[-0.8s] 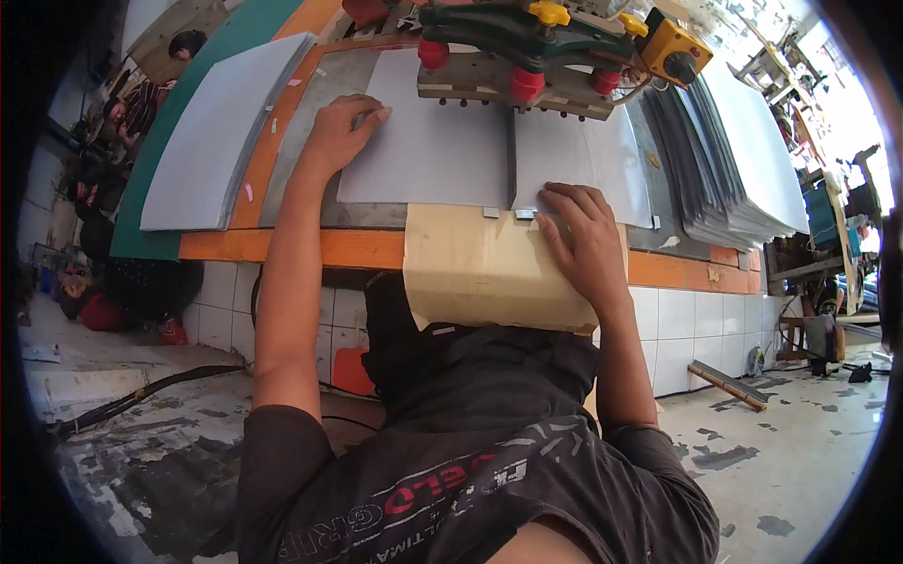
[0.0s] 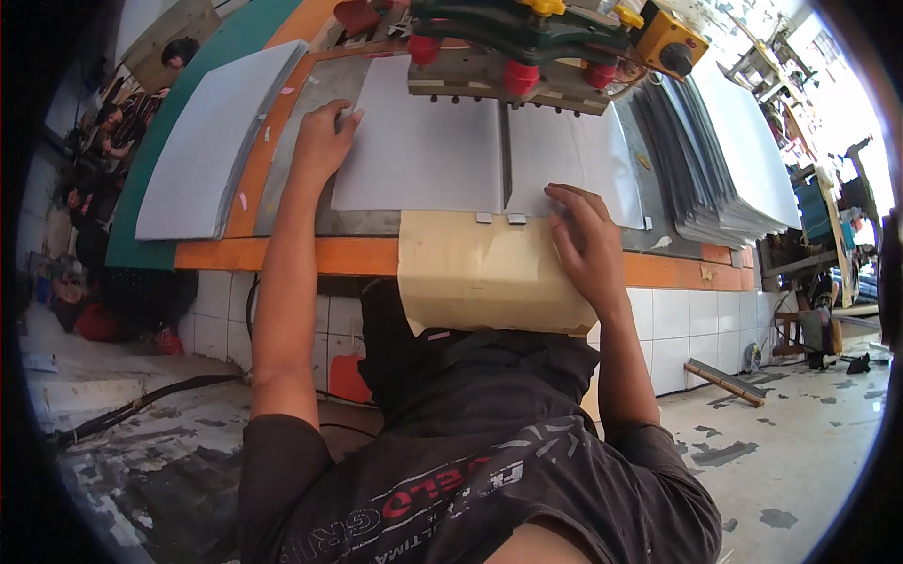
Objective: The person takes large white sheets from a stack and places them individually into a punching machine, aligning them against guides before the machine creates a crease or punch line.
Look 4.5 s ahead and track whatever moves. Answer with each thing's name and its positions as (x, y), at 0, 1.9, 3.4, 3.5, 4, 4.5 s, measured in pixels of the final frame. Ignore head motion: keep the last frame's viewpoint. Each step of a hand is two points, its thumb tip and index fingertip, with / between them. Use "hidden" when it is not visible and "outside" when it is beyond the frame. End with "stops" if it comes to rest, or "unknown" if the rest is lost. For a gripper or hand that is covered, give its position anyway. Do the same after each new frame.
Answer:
left hand: (358, 110)/(349, 100) (349, 105)/(348, 94) (244, 90)/(236, 85) stops
right hand: (560, 213)/(557, 188) (647, 139)/(644, 135) (501, 376)/(521, 374) (501, 375)/(521, 374) (502, 373)/(521, 371) (538, 318)/(550, 312)

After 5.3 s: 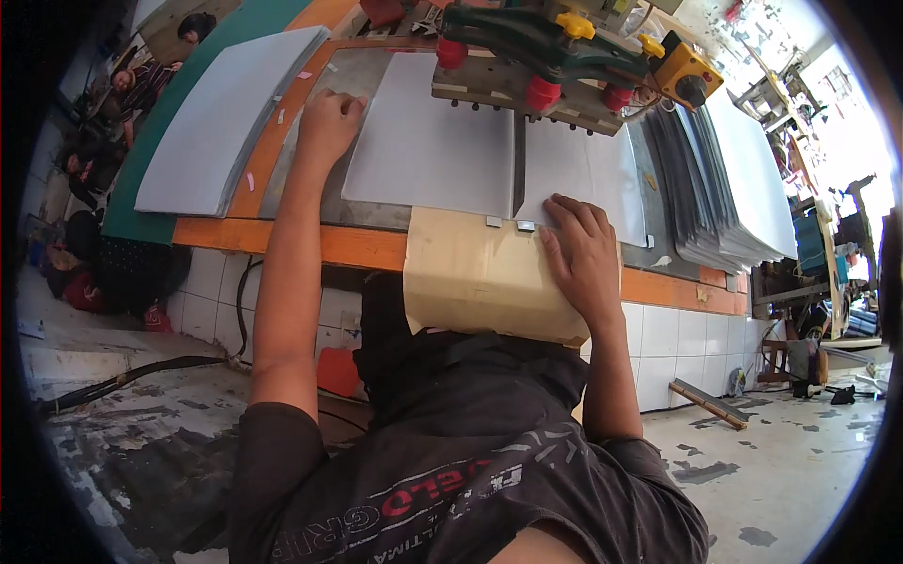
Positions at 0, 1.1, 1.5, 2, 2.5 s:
left hand: (362, 94)/(354, 100) (376, 99)/(360, 112) (372, 99)/(359, 111) (376, 95)/(371, 99) (381, 106)/(392, 107)
right hand: (549, 229)/(554, 200) (673, 173)/(666, 159) (654, 165)/(646, 155) (648, 155)/(635, 150) (639, 163)/(630, 149)

